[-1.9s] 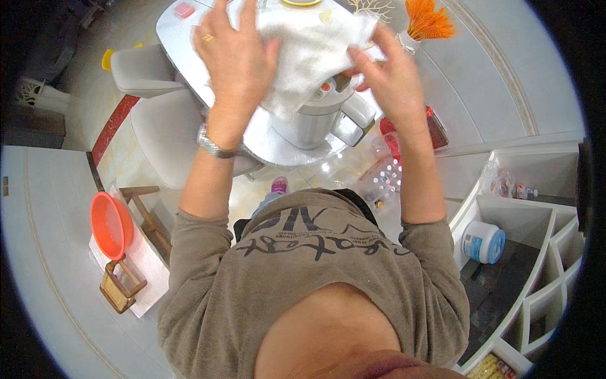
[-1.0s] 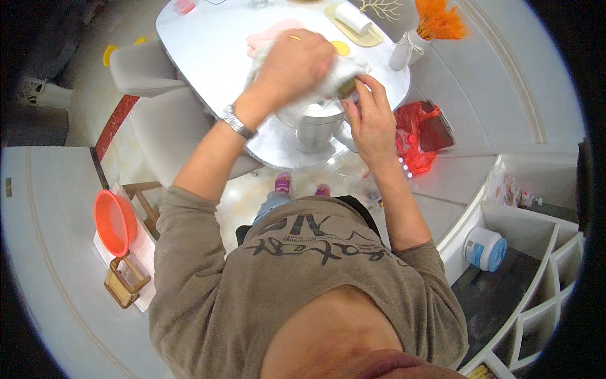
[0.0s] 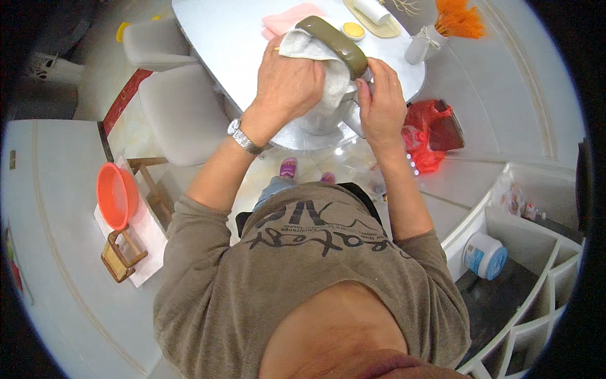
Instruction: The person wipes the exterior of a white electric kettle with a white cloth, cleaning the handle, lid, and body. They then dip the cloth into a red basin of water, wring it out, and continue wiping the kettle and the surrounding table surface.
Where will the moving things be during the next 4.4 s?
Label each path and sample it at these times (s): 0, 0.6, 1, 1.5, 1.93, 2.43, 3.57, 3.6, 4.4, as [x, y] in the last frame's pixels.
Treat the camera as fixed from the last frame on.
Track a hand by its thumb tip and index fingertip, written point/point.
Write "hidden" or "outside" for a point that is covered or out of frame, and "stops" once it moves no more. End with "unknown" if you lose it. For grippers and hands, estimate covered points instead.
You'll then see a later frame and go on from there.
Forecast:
white cleaning cloth: [317, 62] [300, 74] [308, 71] [289, 55] [336, 16] [309, 18] [316, 20] [318, 20] [361, 30]
white electric kettle with olive handles: [327, 81] [321, 73] [322, 70] [323, 67] [323, 62] [323, 59] [332, 74] [333, 74] [334, 67]
left hand: [319, 61]/[321, 52] [316, 87]/[317, 65] [329, 89]/[332, 67] [293, 56]/[291, 64] [317, 6]/[320, 21] [286, 11]/[288, 24] [317, 53]/[311, 25] stops
right hand: [360, 80]/[370, 60] [366, 78]/[370, 61] [364, 75]/[369, 57] [364, 81]/[370, 62] [364, 85]/[368, 65] [362, 78]/[365, 62] [324, 17]/[328, 24] [327, 17]/[332, 24] [362, 50]/[366, 46]

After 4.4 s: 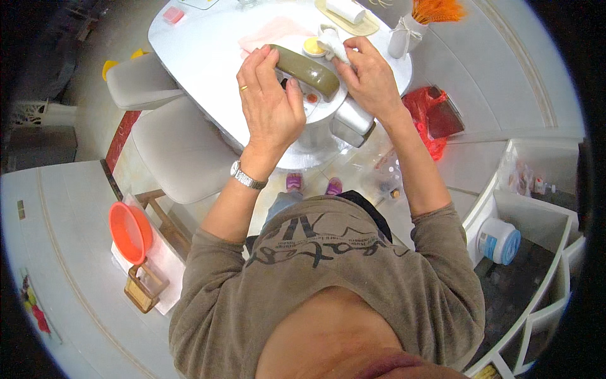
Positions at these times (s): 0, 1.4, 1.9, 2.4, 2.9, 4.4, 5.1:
white cleaning cloth: [332, 44] [341, 39] [349, 60] [344, 78] [338, 78] [340, 47] [351, 72]
left hand: [289, 81]/[277, 52] [287, 83]/[276, 52] [276, 84]/[269, 53] [272, 90]/[265, 55] [269, 86]/[260, 51] [277, 92]/[267, 56] [278, 94]/[269, 58]
right hand: [337, 65]/[341, 59] [336, 52]/[334, 54] [338, 63]/[337, 64] [309, 41]/[313, 45] [310, 40]/[311, 43] [340, 68]/[341, 63] [316, 45]/[312, 46]

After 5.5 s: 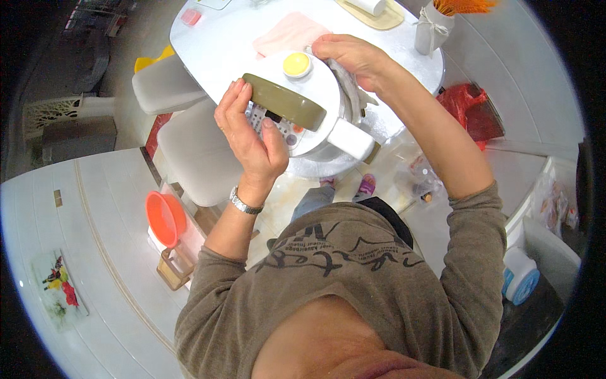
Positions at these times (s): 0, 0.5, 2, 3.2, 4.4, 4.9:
white cleaning cloth: [348, 83] [262, 60] [351, 112] [353, 128] [359, 142] [359, 141]
white electric kettle with olive handles: [298, 112] [299, 120] [297, 128] [302, 122] [305, 120] [305, 126]
left hand: [265, 122]/[248, 87] [263, 116]/[248, 83] [273, 112]/[256, 82] [268, 113]/[252, 81] stops
right hand: [312, 56]/[306, 56] [294, 85]/[273, 75] [351, 121]/[361, 108] [371, 153]/[362, 143] [366, 106]/[350, 111] [381, 123]/[360, 110]

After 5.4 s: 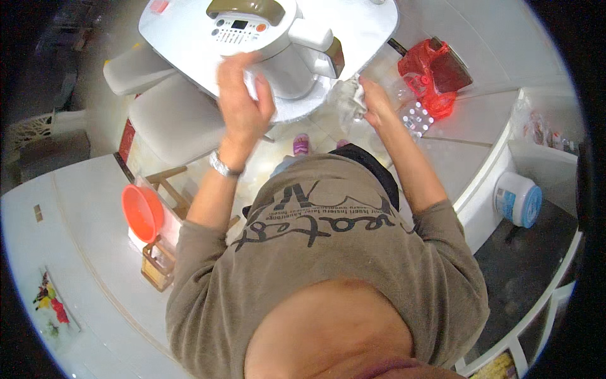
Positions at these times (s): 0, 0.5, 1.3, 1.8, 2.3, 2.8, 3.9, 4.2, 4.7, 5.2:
white cleaning cloth: [348, 102] [287, 87] [302, 96] [238, 46] [229, 61] [236, 58] [223, 35] [245, 42] [249, 33] [226, 41]
white electric kettle with olive handles: [267, 40] [259, 51] [256, 54] [249, 44] [251, 49] [248, 53] [202, 67] [198, 67] stops
left hand: [259, 75]/[254, 51] [296, 99]/[285, 80] [326, 113]/[314, 95] [266, 47]/[229, 45] [246, 59]/[231, 52] [245, 55]/[251, 52] [237, 39]/[228, 30] [248, 41]/[248, 38] [252, 34]/[264, 34] [236, 46]/[228, 32]
right hand: [359, 75]/[348, 78] [330, 27]/[328, 22] [328, 21]/[333, 29] [324, 17]/[320, 24] [333, 10]/[321, 19] [337, 9]/[325, 19] outside stops

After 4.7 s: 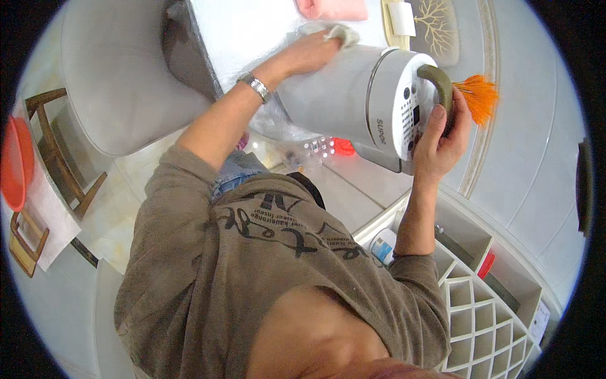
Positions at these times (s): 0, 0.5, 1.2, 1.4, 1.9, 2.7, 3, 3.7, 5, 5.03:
white cleaning cloth: [333, 36] [356, 61] [307, 53] [288, 49] [285, 55] [353, 36] [301, 87] [323, 63] [302, 64] [318, 55]
white electric kettle with olive handles: [360, 97] [365, 103] [360, 100] [359, 96] [361, 96] [363, 79] [360, 78] stops
left hand: [344, 50]/[337, 49] [368, 93]/[365, 55] [308, 67]/[306, 50] [286, 71]/[284, 59] [293, 72]/[286, 57] [361, 60]/[357, 29] [343, 134]/[347, 105] [357, 119]/[339, 77] [346, 91]/[317, 51] [347, 91]/[318, 49]
right hand: [439, 105]/[452, 90] [441, 106]/[453, 88] [444, 103]/[456, 84] [444, 104]/[455, 85] [444, 103]/[456, 84] [444, 72]/[459, 61] [447, 75]/[457, 64] [444, 75]/[452, 60] [441, 65]/[451, 51] [442, 65]/[451, 51]

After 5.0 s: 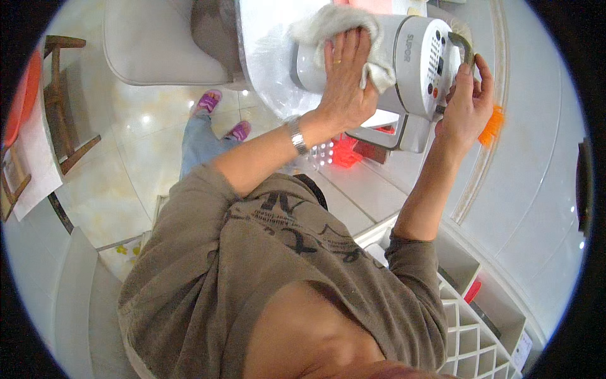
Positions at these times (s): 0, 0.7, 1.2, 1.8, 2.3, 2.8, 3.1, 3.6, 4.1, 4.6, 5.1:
white cleaning cloth: [350, 40] [342, 15] [283, 66] [292, 84] [295, 126] [252, 80] [243, 85] [250, 71] [361, 22] [285, 50] [292, 65]
white electric kettle with olive handles: [383, 68] [386, 69] [375, 60] [400, 81] [400, 81] [382, 62] [380, 60] [375, 58] [393, 42] [379, 36] [379, 36]
left hand: [371, 80]/[351, 35] [351, 36]/[350, 17] [272, 62]/[289, 57] [253, 51]/[303, 51] [229, 94]/[314, 79] [294, 85]/[299, 57] [274, 79]/[272, 71] [270, 66]/[263, 65] [351, 53]/[359, 47] [310, 74]/[311, 59] [315, 96]/[317, 80]
right hand: [466, 65]/[475, 57] [469, 70]/[477, 62] [463, 58]/[470, 51] [330, 116]/[336, 94] [419, 76]/[393, 59] [471, 82]/[461, 49] [453, 120]/[451, 105] [421, 132]/[392, 112] [418, 84]/[388, 62] [418, 82]/[378, 62] [417, 72]/[375, 56]

